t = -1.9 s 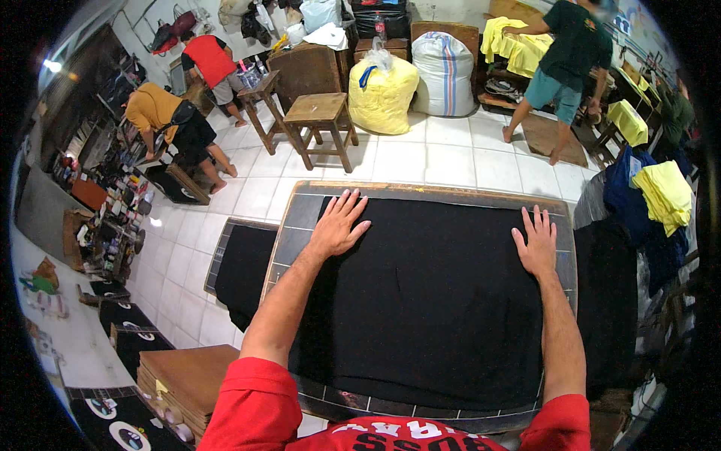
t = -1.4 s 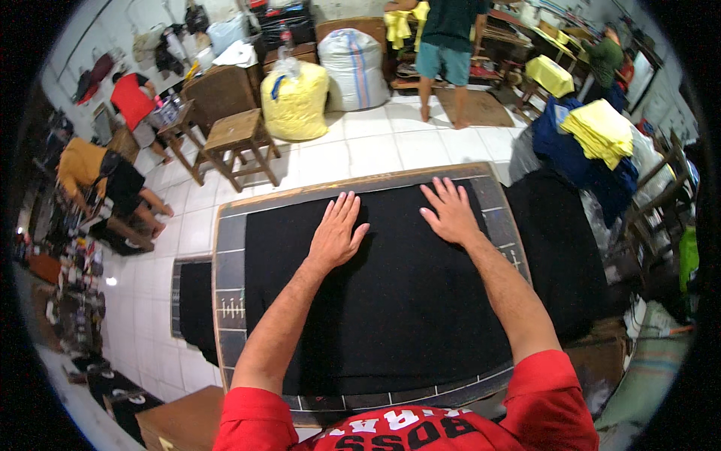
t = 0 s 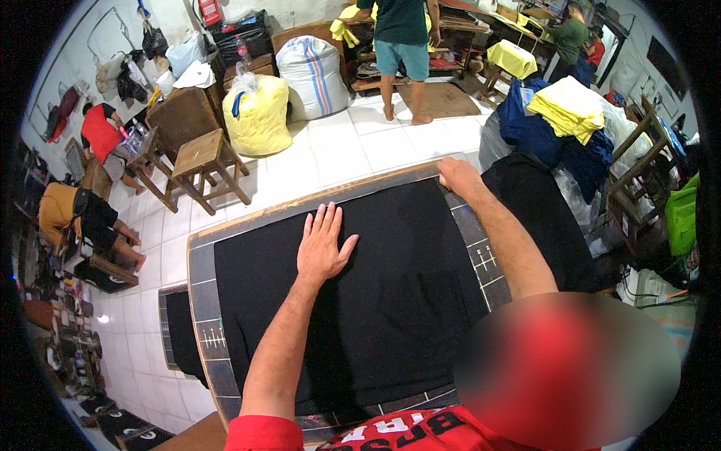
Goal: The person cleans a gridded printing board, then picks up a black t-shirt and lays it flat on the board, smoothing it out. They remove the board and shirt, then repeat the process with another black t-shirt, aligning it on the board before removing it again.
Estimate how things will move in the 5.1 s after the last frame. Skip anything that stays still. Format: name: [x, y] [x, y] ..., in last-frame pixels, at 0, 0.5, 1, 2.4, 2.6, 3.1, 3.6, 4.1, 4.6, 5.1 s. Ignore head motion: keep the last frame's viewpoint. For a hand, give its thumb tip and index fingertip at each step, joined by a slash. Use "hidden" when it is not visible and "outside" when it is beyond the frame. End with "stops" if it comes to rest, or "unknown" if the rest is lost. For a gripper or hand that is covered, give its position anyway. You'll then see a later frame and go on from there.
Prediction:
black t-shirt: [347, 293] [348, 296] [348, 296] [347, 323] [351, 328] [356, 317] [354, 298] [335, 328] [326, 315] [336, 306]
left hand: [355, 237]/[336, 209] [288, 247]/[289, 232] [242, 316]/[235, 302] outside outside outside [328, 439]/[327, 436] [274, 424]/[272, 423] [256, 393]/[247, 391] [245, 359]/[238, 360]
right hand: [445, 174]/[447, 169] [521, 199]/[522, 198] [438, 282]/[435, 262] [515, 378]/[506, 370] [520, 383]/[510, 375] [503, 387]/[502, 384] [474, 378]/[477, 374] [311, 385]/[293, 371] [242, 253]/[233, 229] [254, 343]/[232, 322]

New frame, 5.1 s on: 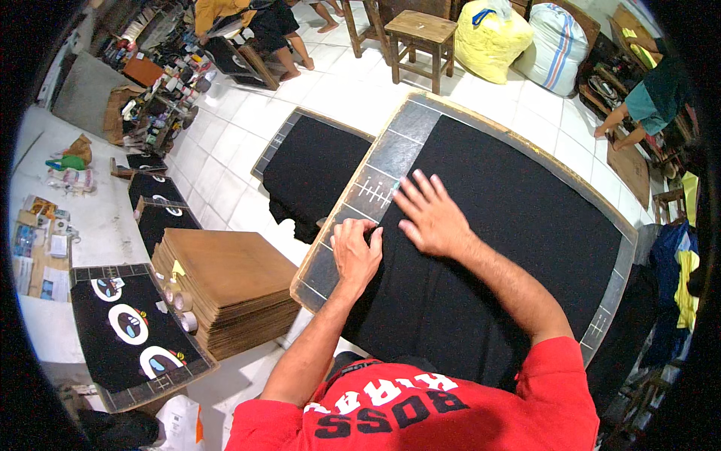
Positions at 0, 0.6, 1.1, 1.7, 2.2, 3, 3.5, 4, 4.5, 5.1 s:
black t-shirt: [490, 254] [492, 245] [497, 237] [497, 264] stops
left hand: [379, 230]/[370, 226] [359, 267]/[352, 268] [358, 275]/[351, 265] [351, 275]/[344, 259] [444, 238]/[450, 204] [474, 248]/[482, 209] [473, 321]/[500, 299] [430, 406]/[464, 406] [409, 371]/[446, 365] [504, 340]/[532, 318]
right hand: [402, 224]/[399, 191] [399, 242]/[397, 208] [367, 294]/[360, 263] [346, 332]/[348, 302] [470, 399]/[470, 381] [473, 411]/[474, 396] outside/[424, 440] outside/[413, 444] [402, 444]/[407, 436] [402, 444]/[408, 438]

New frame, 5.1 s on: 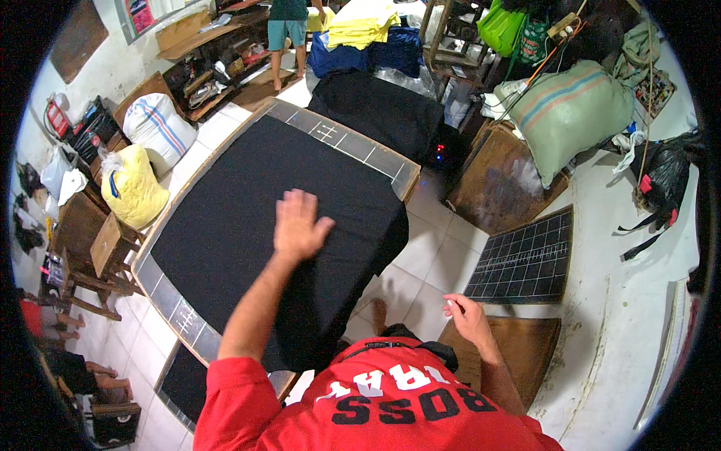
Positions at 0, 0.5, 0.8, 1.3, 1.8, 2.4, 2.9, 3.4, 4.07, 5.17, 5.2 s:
left hand: [326, 222]/[308, 198] [254, 206]/[228, 200] [379, 217]/[359, 191] [264, 193]/[238, 185] [278, 135]/[264, 124] [301, 151]/[291, 136] [325, 162]/[316, 143] [365, 189]/[349, 167] [337, 172]/[326, 153] [386, 200]/[372, 181] [390, 203]/[376, 184]
right hand: [449, 301]/[444, 297] [462, 258]/[457, 254] [449, 231]/[443, 227] [395, 172]/[393, 169] [322, 147]/[325, 145] [314, 146]/[319, 145] [327, 150]/[327, 137] [369, 178]/[369, 156] [340, 164]/[342, 140] [381, 192]/[380, 178] [381, 189]/[380, 177]

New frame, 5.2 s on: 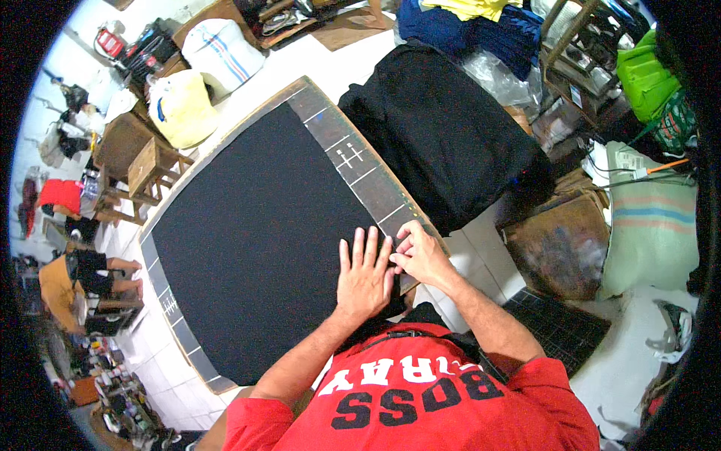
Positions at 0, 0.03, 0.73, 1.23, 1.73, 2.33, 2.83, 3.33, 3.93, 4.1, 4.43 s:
left hand: [393, 270]/[387, 239] [397, 275]/[391, 244] [372, 323]/[355, 295] [308, 335]/[285, 310] [261, 359]/[245, 346] [246, 317]/[221, 298] [185, 226]/[169, 219] [180, 222]/[165, 214] [193, 231]/[175, 219] [222, 255]/[202, 235] [290, 313]/[271, 282]
right hand: [393, 256]/[402, 234] [395, 253]/[404, 233] [324, 270]/[315, 234] [339, 273]/[330, 236] [327, 354]/[298, 347] [249, 307]/[226, 286] [189, 232]/[176, 220] [232, 185]/[236, 149] [281, 134]/[310, 108] [305, 171]/[332, 143] [371, 262]/[409, 232]

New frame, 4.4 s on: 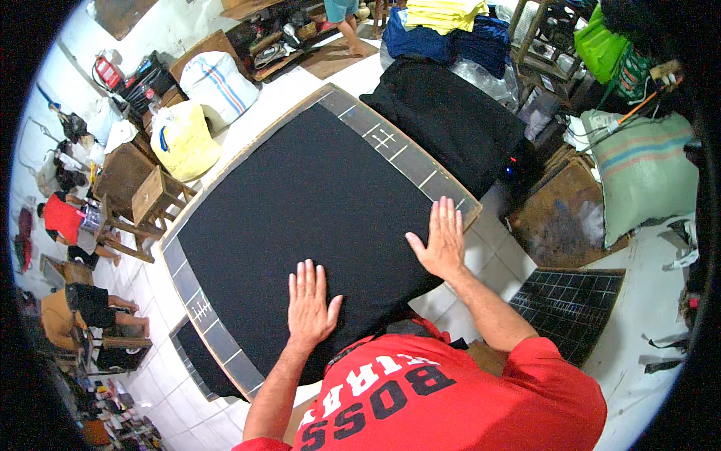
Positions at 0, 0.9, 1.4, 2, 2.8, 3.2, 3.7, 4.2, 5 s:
gridded printing board: [271, 449] [271, 449] [271, 449] [271, 449] [271, 449] [271, 449] [263, 445] [262, 438] [226, 402]
left hand: [339, 297]/[317, 266] [388, 317]/[377, 290] [402, 327]/[373, 313] [423, 409]/[411, 413] [451, 403]/[447, 404] [400, 423]/[399, 424] [411, 432]/[409, 426] [399, 421]/[399, 423] [368, 435]/[357, 437]
right hand: [410, 233]/[439, 200] [452, 207]/[474, 175] [461, 149]/[470, 125] [370, 200]/[361, 196] [282, 428]/[280, 429] outside/[287, 447] outside/[280, 443] [283, 442]/[267, 438] [222, 394]/[215, 389]

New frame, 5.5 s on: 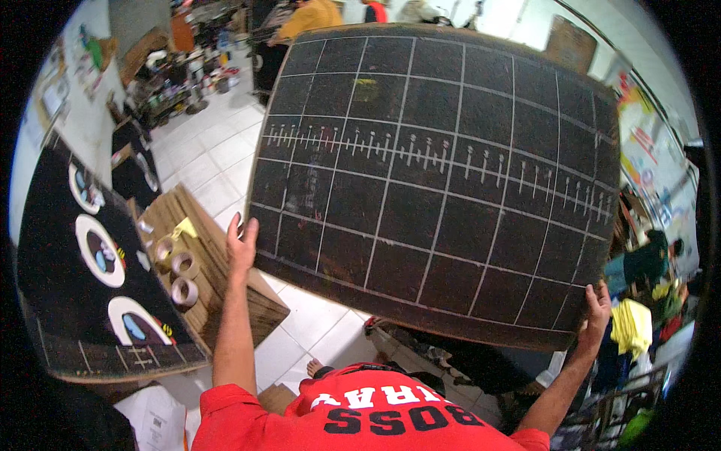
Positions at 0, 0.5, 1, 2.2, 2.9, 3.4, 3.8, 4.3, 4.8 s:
gridded printing board: [434, 169] [460, 247] [451, 262] [463, 260] [457, 267] [456, 264] [450, 270] stops
left hand: [255, 224]/[241, 218] [334, 229]/[326, 231] [336, 226]/[326, 228] [356, 222]/[352, 219] [360, 224]/[350, 219] [388, 240]/[392, 219] [391, 225]/[397, 220] stops
right hand: [586, 289]/[592, 274] [553, 343]/[553, 338] [544, 346]/[544, 342] [543, 351]/[548, 354] stops

